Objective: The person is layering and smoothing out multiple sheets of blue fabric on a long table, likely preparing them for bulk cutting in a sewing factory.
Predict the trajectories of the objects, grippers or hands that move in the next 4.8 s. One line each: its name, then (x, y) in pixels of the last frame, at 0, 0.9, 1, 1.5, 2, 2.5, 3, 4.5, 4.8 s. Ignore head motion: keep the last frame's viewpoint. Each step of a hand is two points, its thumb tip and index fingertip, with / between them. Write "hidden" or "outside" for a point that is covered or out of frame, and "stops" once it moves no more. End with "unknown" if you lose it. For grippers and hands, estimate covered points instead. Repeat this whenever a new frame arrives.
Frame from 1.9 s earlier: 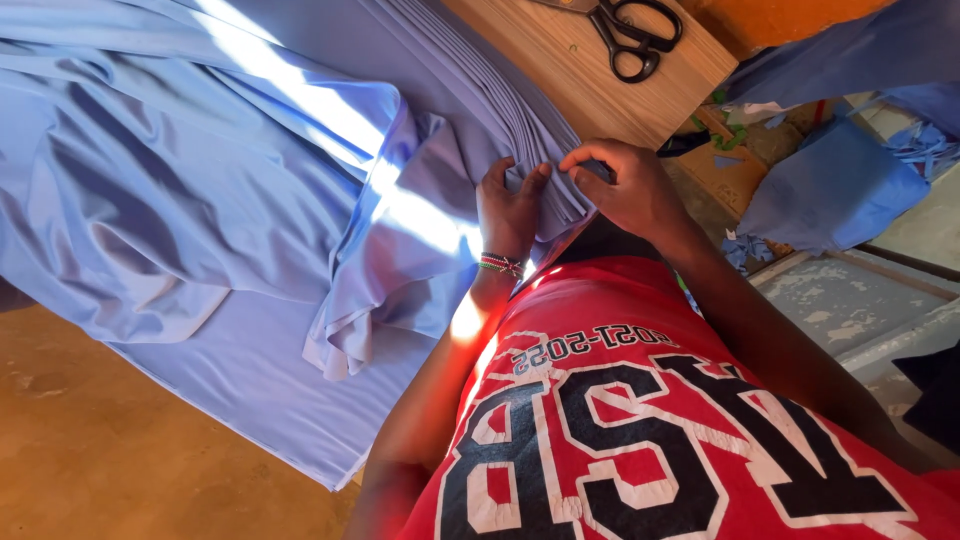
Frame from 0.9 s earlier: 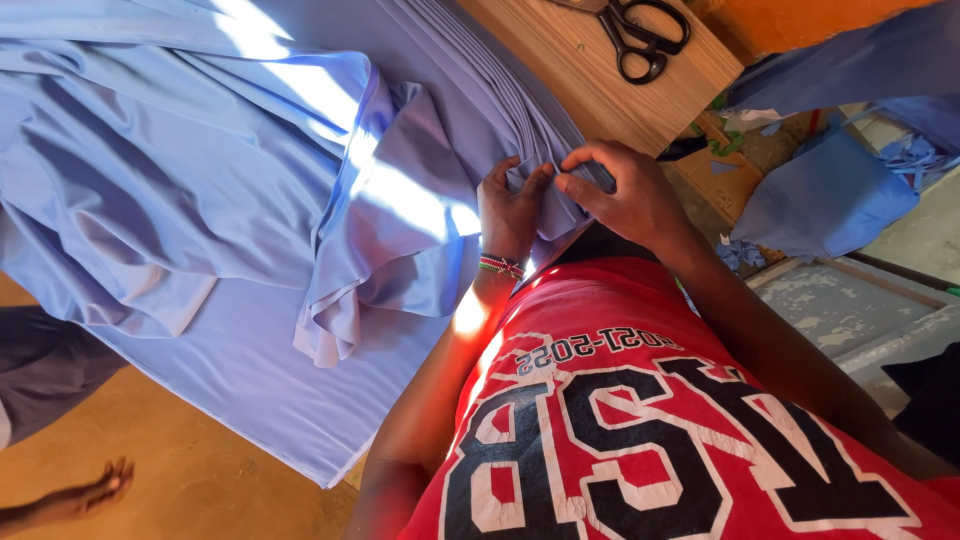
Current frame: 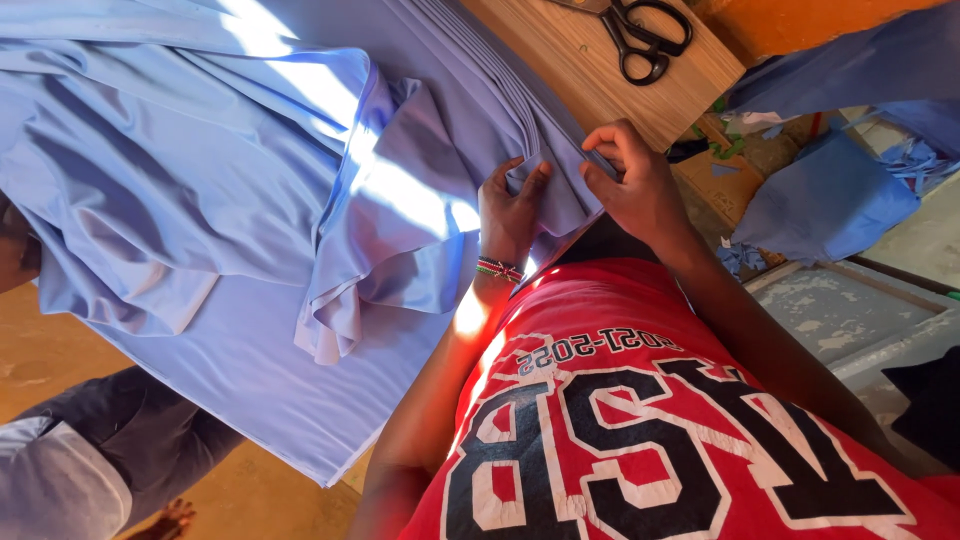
left hand: (547, 163)/(536, 166) (572, 140)/(558, 179) (578, 140)/(561, 179) (556, 144)/(546, 166) (557, 142)/(546, 153) (558, 142)/(550, 151) (557, 142)/(550, 151) (557, 144)/(555, 152) (549, 150)/(547, 155)
right hand: (584, 167)/(586, 142) (595, 158)/(588, 137) (596, 159)/(589, 136) (588, 136)/(581, 120) (565, 131)/(565, 128) (571, 128)/(570, 125) (566, 133)/(562, 128) (561, 139)/(563, 133) (569, 133)/(566, 123)

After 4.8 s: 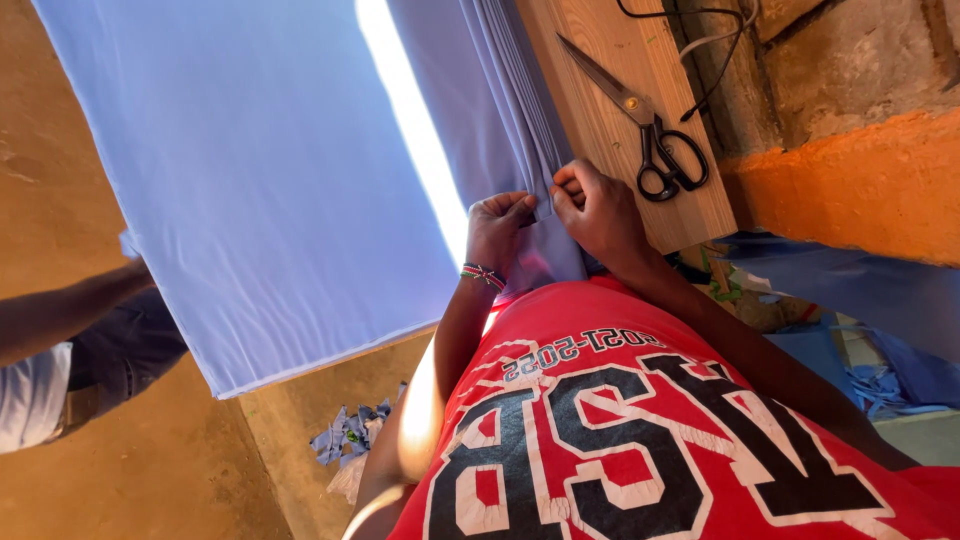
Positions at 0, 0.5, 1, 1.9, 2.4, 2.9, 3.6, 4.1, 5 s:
left hand: (539, 197)/(537, 201) (543, 199)/(537, 196) (544, 197)/(540, 197) (559, 194)/(558, 195) (578, 194)/(569, 197) (564, 197)/(577, 195) (569, 219)/(582, 209) (571, 241)/(574, 219) (539, 307)/(556, 266)
right hand: (555, 190)/(558, 181) (541, 187)/(546, 186) (551, 183)/(550, 185) (570, 184)/(564, 179) (584, 218)/(589, 192) (572, 234)/(581, 210) (585, 249)/(610, 195) (579, 261)/(614, 204) (621, 264)/(589, 211)

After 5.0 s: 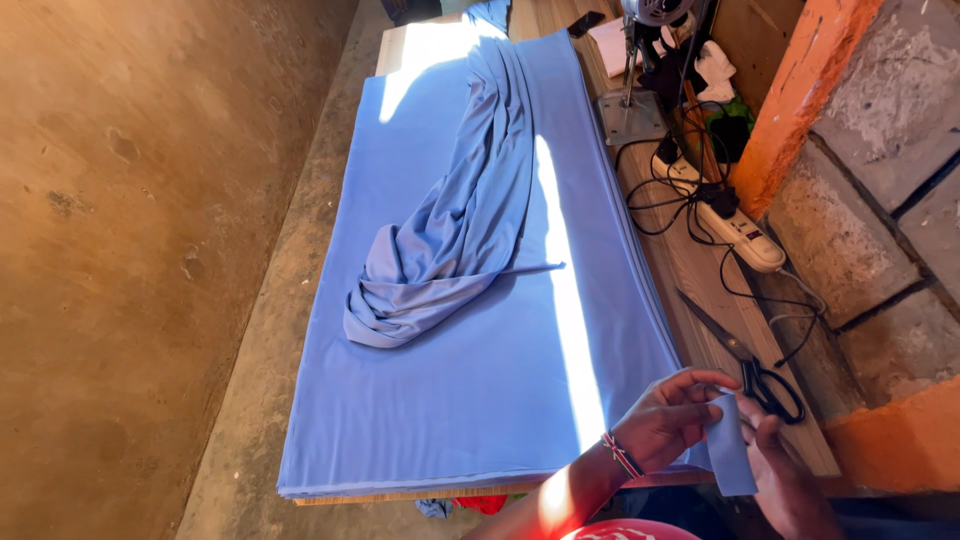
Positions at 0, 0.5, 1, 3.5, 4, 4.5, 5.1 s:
loose light blue fabric sheet: (462, 210) (462, 210) (462, 210) (72, 397) outside (23, 400) outside
left hand: (720, 414)/(735, 385) (627, 409)/(642, 398) (683, 466)/(681, 421) unknown
right hand: (771, 419)/(724, 391) (694, 418)/(708, 403) (720, 427)/(736, 413) outside outside (169, 512)/(176, 501) outside

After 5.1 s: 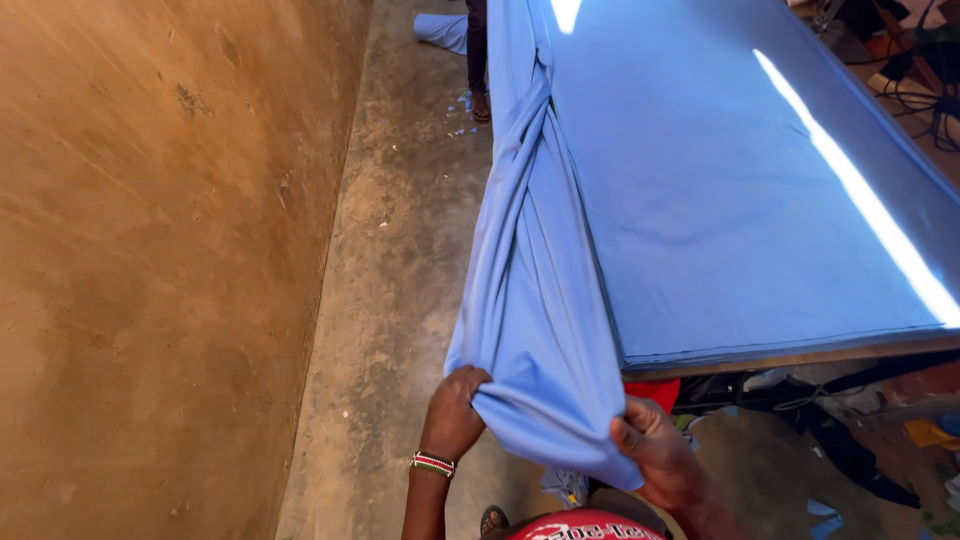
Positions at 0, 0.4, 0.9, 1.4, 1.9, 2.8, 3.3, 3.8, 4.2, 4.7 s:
loose light blue fabric sheet: (528, 255) (486, 284) (480, 275) (479, 271) (520, 239) (493, 222) (487, 264) (471, 197) (484, 218) (489, 239)
left hand: (480, 402)/(489, 393) (511, 443)/(563, 460) (458, 399)/(460, 396) (425, 421)/(430, 413) (468, 449)/(473, 411) (519, 363)/(522, 369) (357, 364)/(373, 360) (427, 368)/(423, 368) (409, 375)/(409, 371) (511, 371)/(514, 376)
right hand: (618, 422)/(590, 410) (506, 506)/(517, 513) (604, 490)/(587, 456) (560, 461)/(556, 454) (578, 468)/(597, 480) (521, 401)/(543, 413) (683, 358)/(682, 364) (563, 390)/(564, 395) (613, 385)/(614, 387) (517, 395)/(518, 393)

